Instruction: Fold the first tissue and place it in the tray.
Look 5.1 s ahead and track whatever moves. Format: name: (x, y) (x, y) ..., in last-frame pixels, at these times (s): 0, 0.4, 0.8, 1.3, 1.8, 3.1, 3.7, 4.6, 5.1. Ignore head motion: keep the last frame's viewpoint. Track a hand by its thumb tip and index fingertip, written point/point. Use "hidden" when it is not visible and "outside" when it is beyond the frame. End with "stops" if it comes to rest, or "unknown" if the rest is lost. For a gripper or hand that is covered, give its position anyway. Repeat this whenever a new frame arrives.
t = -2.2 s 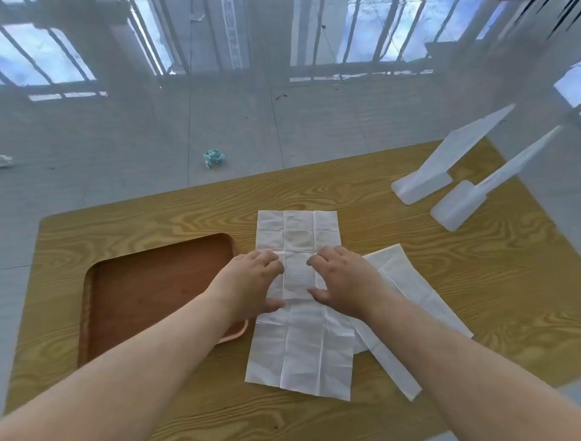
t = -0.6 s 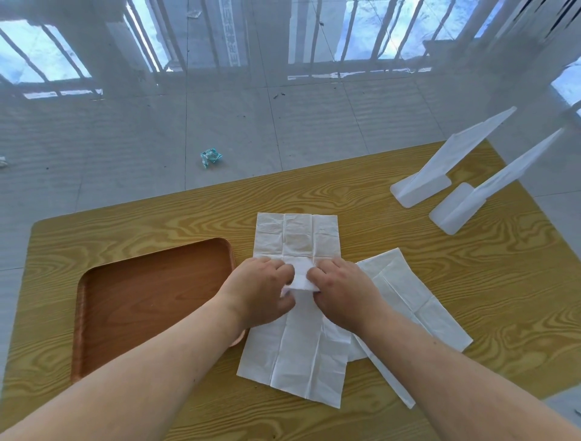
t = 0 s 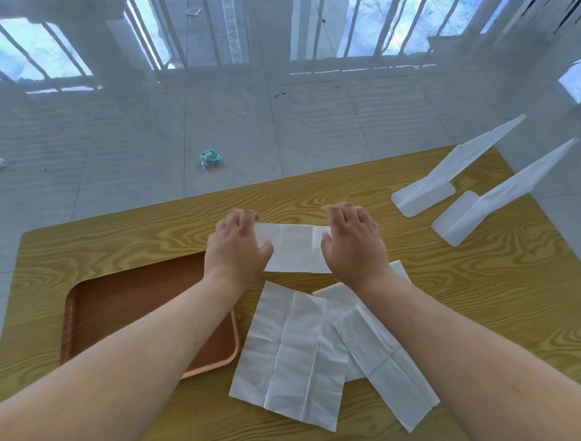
white paper tissue: (293, 247) (294, 246) (294, 246) (307, 244) (300, 245) (308, 246) (303, 251) (306, 245) (312, 234)
left hand: (268, 240)/(255, 221) (270, 269)/(265, 259) (271, 268)/(264, 264) (294, 267)/(283, 271) (279, 255)/(264, 258) (283, 272)/(284, 276) (288, 258)/(285, 264) (297, 248)/(287, 244) (300, 241)/(295, 229)
right hand: (329, 238)/(329, 217) (322, 274)/(311, 259) (303, 284)/(300, 277) (294, 278)/(289, 256) (317, 267)/(301, 250) (315, 277)/(317, 274) (316, 267)/(316, 262) (321, 261)/(313, 248) (320, 237)/(317, 240)

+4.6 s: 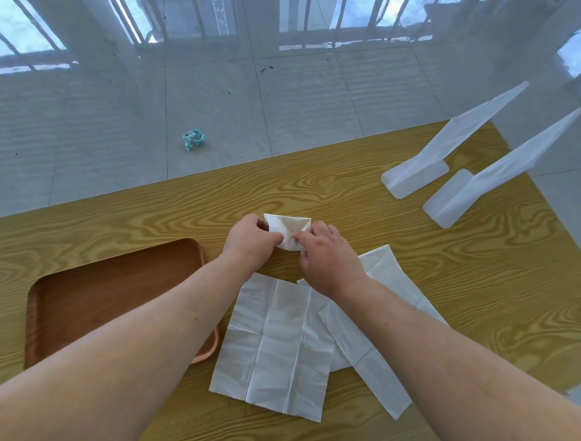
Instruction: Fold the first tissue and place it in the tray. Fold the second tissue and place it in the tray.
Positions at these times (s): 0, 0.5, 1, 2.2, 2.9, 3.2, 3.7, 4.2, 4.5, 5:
white paper tissue: (289, 231) (295, 220) (246, 243) (119, 318) stops
white paper tissue: (274, 344) (274, 344) (274, 344) (274, 344) (274, 344) (281, 347) (280, 339) (276, 330) (275, 324) (280, 302)
large unfolded white tissue: (384, 327) (384, 327) (384, 327) (384, 327) (384, 327) (398, 322) (427, 324) stops
left hand: (279, 235)/(269, 231) (281, 228)/(277, 214) (222, 237)/(221, 251) (90, 323)/(69, 336) (252, 380)/(262, 324) (264, 378)/(268, 312) (270, 392)/(272, 338) (255, 386)/(252, 368) (255, 375)/(262, 339) (250, 293)/(233, 260)
right hand: (305, 249)/(297, 235) (303, 223)/(300, 226) (266, 239)/(266, 250) (141, 303)/(156, 313) (284, 319)/(294, 286) (322, 329)/(339, 294) (327, 348)/(325, 325) (294, 379)/(298, 376) (293, 362)/(296, 361) (324, 301)/(329, 269)

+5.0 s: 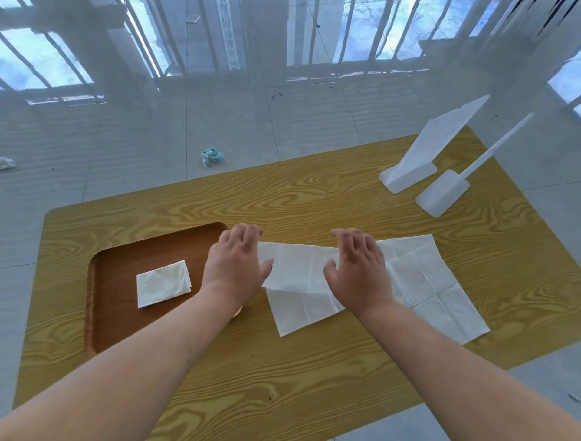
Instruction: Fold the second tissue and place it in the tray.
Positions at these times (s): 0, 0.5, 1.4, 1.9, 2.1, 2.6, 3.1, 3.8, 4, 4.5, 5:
white paper tissue: (296, 267) (294, 265) (293, 266) (292, 260) (293, 258) (292, 261) (292, 261) (286, 255) (291, 263) (293, 258) (298, 238)
left hand: (271, 259)/(258, 233) (272, 275)/(248, 261) (265, 270)/(246, 268) (273, 260)/(273, 258) (285, 260)/(261, 233) (262, 255)/(261, 254) (272, 257)/(272, 261) (272, 263)/(272, 266) (273, 278)/(274, 282) (273, 272)/(260, 267) (298, 252)/(292, 235)
right hand: (332, 266)/(336, 240) (310, 296)/(304, 280) (307, 299)/(297, 274) (305, 295)/(293, 272) (307, 294)/(294, 271) (306, 293)/(294, 272) (304, 293)/(307, 266) (315, 256)/(309, 231) (301, 292)/(295, 261) (301, 279)/(297, 268) (308, 231)/(302, 235)

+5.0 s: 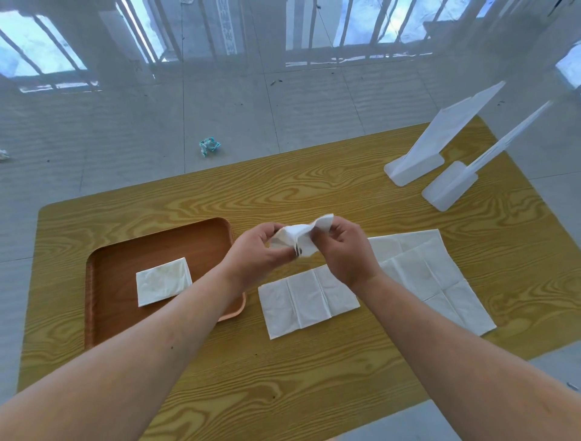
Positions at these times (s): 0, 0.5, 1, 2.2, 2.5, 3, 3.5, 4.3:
white paper tissue: (301, 235) (295, 253) (298, 246) (298, 269) (299, 271) (296, 258) stops
left hand: (302, 251)/(296, 233) (289, 234)/(296, 243) (286, 244)/(288, 240) (291, 301)/(292, 272) (290, 292)/(290, 282) (282, 261)/(269, 237) (293, 271)/(289, 258) (292, 262)/(279, 236)
right hand: (312, 229)/(306, 233) (308, 243)/(300, 249) (316, 245)/(312, 244) (319, 286)/(324, 248) (305, 301)/(313, 268) (318, 254)/(324, 238) (317, 281)/(307, 268) (311, 260)/(303, 237)

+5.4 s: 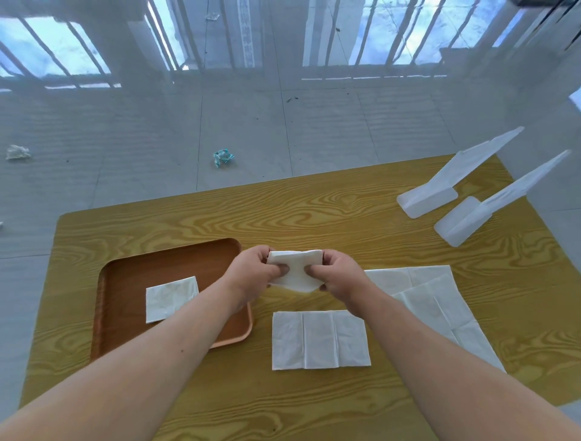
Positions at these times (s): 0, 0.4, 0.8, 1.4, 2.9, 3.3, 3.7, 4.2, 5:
white paper tissue: (296, 269) (289, 254) (301, 285) (298, 285) (292, 284) (291, 275) (291, 270) (291, 268) (285, 263)
left hand: (284, 272)/(281, 269) (270, 267)/(276, 259) (297, 291)/(287, 272) (276, 287)/(294, 271) (294, 314)/(286, 306) (281, 282)/(274, 291) (284, 271)/(268, 261) (296, 304)/(287, 282) (274, 285)/(271, 262)
right hand: (308, 270)/(305, 262) (309, 257)/(297, 253) (335, 294)/(314, 283) (307, 300)/(310, 277) (311, 297)/(310, 302) (311, 286)/(312, 293) (314, 277)/(319, 282) (306, 288)/(308, 290) (301, 281)/(294, 258)

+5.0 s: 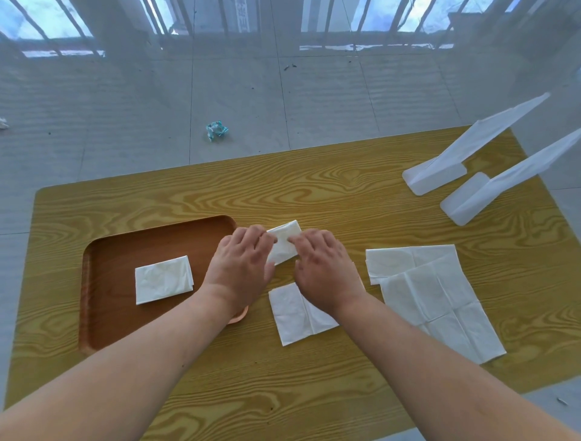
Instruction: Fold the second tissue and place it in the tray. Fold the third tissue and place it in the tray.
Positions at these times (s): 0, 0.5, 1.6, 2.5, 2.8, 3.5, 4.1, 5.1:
white paper tissue: (283, 242) (286, 243) (292, 252) (163, 278) (165, 277) stops
white paper tissue: (310, 308) (310, 308) (310, 308) (310, 308) (310, 308) (310, 308) (311, 289) (307, 267)
left hand: (271, 265)/(269, 241) (279, 257)/(272, 225) (281, 259)/(281, 239) (136, 275)/(129, 290) (160, 305)/(150, 269) (195, 309)/(191, 279) (283, 324)/(288, 301) (291, 297)/(288, 273)
right hand: (300, 261)/(293, 237) (297, 277)/(285, 249) (303, 258)/(317, 229) (177, 270)/(186, 278) (167, 296)/(166, 260) (219, 290)/(219, 263) (328, 300)/(315, 275) (327, 287)/(332, 267)

